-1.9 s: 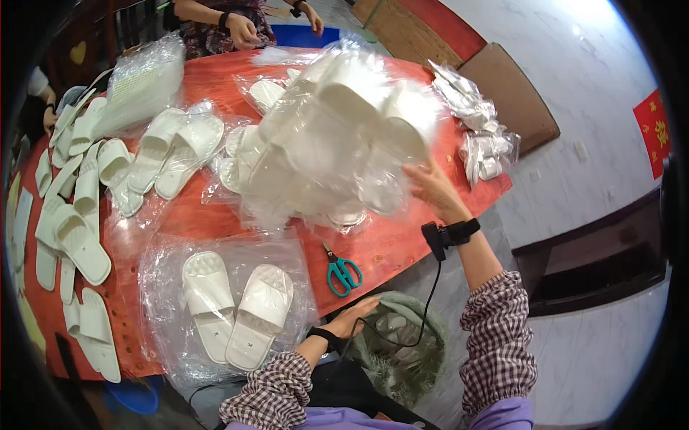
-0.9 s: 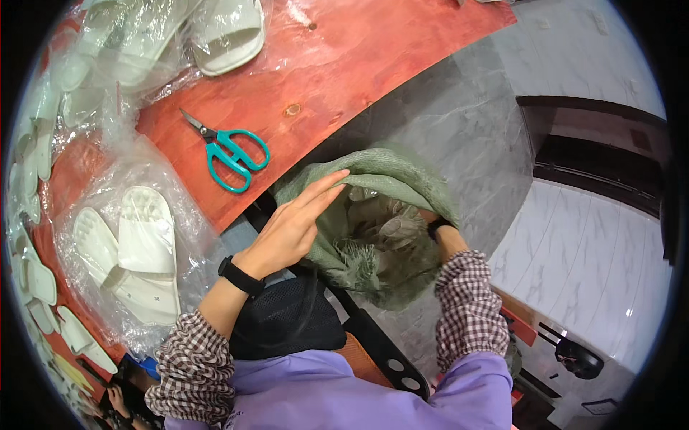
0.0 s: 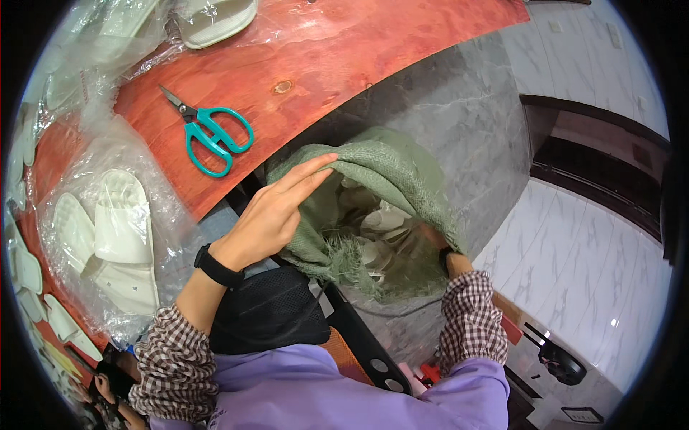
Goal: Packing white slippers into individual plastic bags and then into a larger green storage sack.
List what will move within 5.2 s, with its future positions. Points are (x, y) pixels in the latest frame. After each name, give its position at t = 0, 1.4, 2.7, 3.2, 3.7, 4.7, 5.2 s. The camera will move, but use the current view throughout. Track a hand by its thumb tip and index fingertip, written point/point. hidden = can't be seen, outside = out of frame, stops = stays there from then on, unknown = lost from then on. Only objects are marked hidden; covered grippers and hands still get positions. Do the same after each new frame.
bundle of bagged white slippers: (385, 228) (377, 216) hidden (112, 35) (68, 62) stops
small bagged pair of white slippers: hidden hidden hidden (203, 1) (301, 50) outside outside
green woven sack: (364, 215) (363, 214) (360, 238) (349, 215) (347, 219) (344, 224) (342, 222)
left hand: (288, 206)/(333, 168) (270, 198)/(313, 154) (288, 195)/(302, 170) (290, 202)/(310, 159) (275, 197)/(288, 157) (270, 214)/(298, 219) (276, 205)/(304, 168)

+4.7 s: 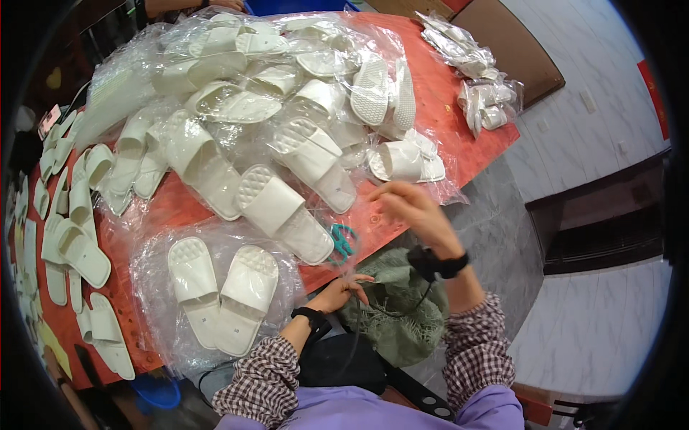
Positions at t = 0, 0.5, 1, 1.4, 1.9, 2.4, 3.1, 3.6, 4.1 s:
pair of white slippers in clear bag: (296, 193) (296, 193) (306, 201) (308, 177) (296, 220) (320, 225) (373, 173) (369, 178) (369, 178)
green woven sack: (396, 306) (391, 311) (396, 306) (403, 303) (403, 303) (401, 310) (396, 308) (385, 321) (399, 303)
left hand: (345, 300)/(366, 303) (345, 298)/(366, 275) (357, 289)/(371, 261) (360, 286)/(361, 278) (365, 287)/(364, 283) (370, 280)/(375, 270) (362, 281)/(359, 235) (357, 284)/(372, 262) (350, 289)/(372, 288)
right hand: (383, 200)/(371, 197) (266, 155)/(255, 159) (240, 124)/(240, 138) (387, 33)/(359, 54) (266, 121)/(248, 127) (255, 259)/(232, 220) (371, 161)/(373, 132) (361, 364)/(317, 315) (565, 293)/(561, 286)

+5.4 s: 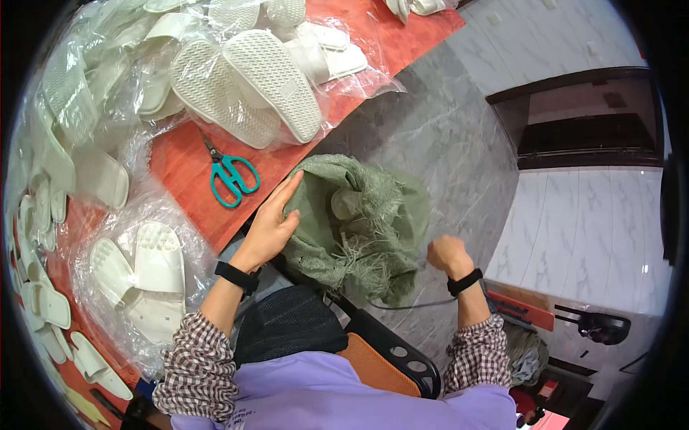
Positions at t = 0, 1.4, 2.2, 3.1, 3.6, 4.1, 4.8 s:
bundle of bagged white slippers: hidden hidden hidden (358, 240) (355, 239) (145, 213) (140, 64)
green woven sack: hidden (345, 205) (335, 196) (334, 229) (342, 241) (352, 274) (338, 237)
right hand: (431, 256)/(433, 252) (367, 205)/(363, 199) (360, 193)/(357, 190) (368, 228)/(364, 221) (388, 263)/(379, 251) (527, 187)/(538, 92) (349, 21)/outside

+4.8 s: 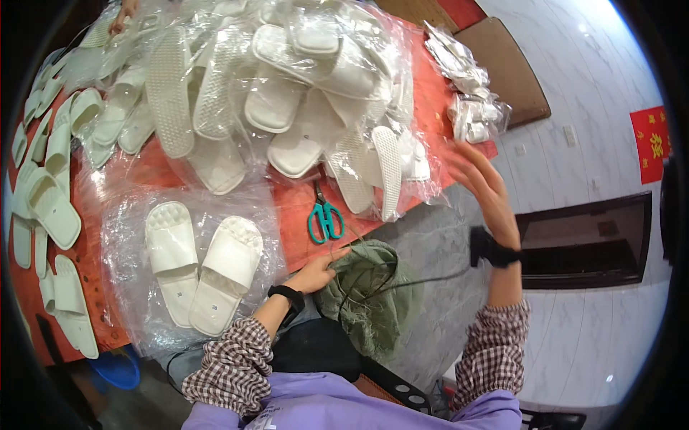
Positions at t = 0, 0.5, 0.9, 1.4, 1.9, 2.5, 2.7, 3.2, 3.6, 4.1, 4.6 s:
white slipper pair with clear plastic bags: (201, 267) (201, 267) (201, 267) (201, 267) (201, 267) (194, 283) (195, 287) (197, 266) (199, 255) (212, 266) (208, 260)
left hand: (331, 276)/(349, 251) (330, 279)/(344, 256) (313, 301)/(321, 273) (127, 346)/(123, 332) (156, 297)/(147, 293) (129, 289)/(133, 288) (115, 300)/(115, 296) (85, 263)/(82, 252) (125, 297)/(118, 291) (125, 275)/(105, 251) (126, 287)/(115, 285)
right hand: (469, 171)/(461, 147) (545, 241)/(547, 230) (377, 197)/(398, 162) (396, 173)/(409, 149) (257, 237)/(252, 212) (257, 226)/(261, 226) (272, 237)/(278, 240) (273, 254)/(280, 259) (261, 259)/(262, 244) (276, 262)/(276, 259) (279, 249)/(287, 233)

